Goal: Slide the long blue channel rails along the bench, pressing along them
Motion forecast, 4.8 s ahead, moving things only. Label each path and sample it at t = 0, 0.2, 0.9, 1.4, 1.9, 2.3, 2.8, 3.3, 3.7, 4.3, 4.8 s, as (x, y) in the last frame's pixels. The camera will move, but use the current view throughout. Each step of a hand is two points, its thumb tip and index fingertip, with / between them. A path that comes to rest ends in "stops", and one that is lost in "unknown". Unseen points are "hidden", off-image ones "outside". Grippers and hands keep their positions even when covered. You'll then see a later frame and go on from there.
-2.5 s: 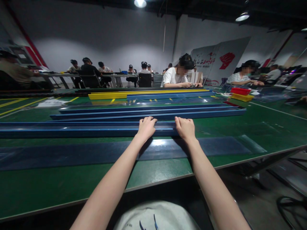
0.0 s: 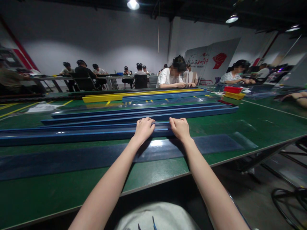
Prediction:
left hand: (153, 124)/(156, 123) (157, 125)/(156, 124) (156, 127)/(157, 124) (149, 129)/(157, 124) (148, 128)/(156, 124) (157, 125)/(156, 124) (155, 127)/(158, 124) (148, 130)/(157, 125) (151, 126)/(156, 124) (157, 127)/(157, 124) (149, 130)/(158, 124)

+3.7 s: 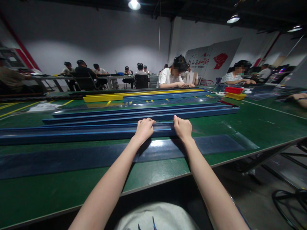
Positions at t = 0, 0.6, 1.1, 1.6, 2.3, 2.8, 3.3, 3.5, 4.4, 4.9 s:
left hand: (151, 126)/(157, 124) (157, 127)/(158, 124) (149, 130)/(159, 124) (149, 129)/(157, 124) (158, 127)/(157, 124) (156, 127)/(158, 124) (152, 128)/(159, 125) (152, 128)/(159, 125) stops

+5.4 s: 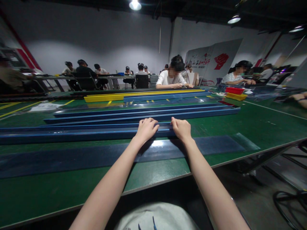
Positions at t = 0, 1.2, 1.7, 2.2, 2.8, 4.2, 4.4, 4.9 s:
left hand: (158, 125)/(158, 124) (150, 130)/(159, 125) (150, 130)/(159, 126) (150, 130)/(159, 126) (149, 130)/(158, 126) (154, 128)/(159, 124) (151, 130)/(159, 125) (150, 131)/(160, 125)

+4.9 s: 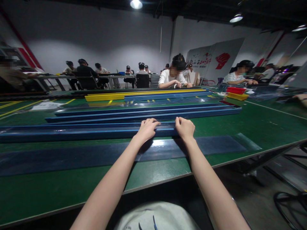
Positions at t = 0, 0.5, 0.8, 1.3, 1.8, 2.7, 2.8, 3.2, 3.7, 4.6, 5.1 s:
long blue channel rail: (90, 132) (90, 133) (90, 132) (90, 133) (90, 133) (92, 131) (93, 130) (97, 131) (101, 132) stops
left hand: (151, 130)/(161, 125) (156, 126)/(160, 124) (160, 126)/(160, 124) (159, 126)/(160, 124) (156, 127)/(160, 124) (153, 129)/(162, 124) (153, 129)/(162, 125) (160, 126)/(163, 126) (169, 131)/(166, 128) (169, 131)/(167, 130) (167, 132)/(166, 130)
right hand: (177, 118)/(178, 123) (177, 118)/(177, 123) (176, 119)/(176, 124) (174, 119)/(175, 124) (175, 119)/(175, 124) (177, 118)/(176, 123) (177, 117)/(176, 123) (181, 116)/(177, 117) (189, 117)/(186, 123) unknown

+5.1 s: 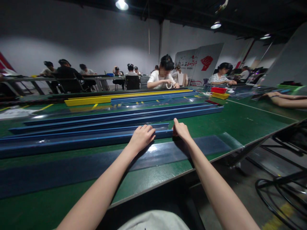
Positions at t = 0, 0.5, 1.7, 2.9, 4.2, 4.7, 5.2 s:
right hand: (175, 118)/(172, 132) (173, 118)/(171, 130) (170, 126)/(170, 129) (171, 128)/(171, 129) stops

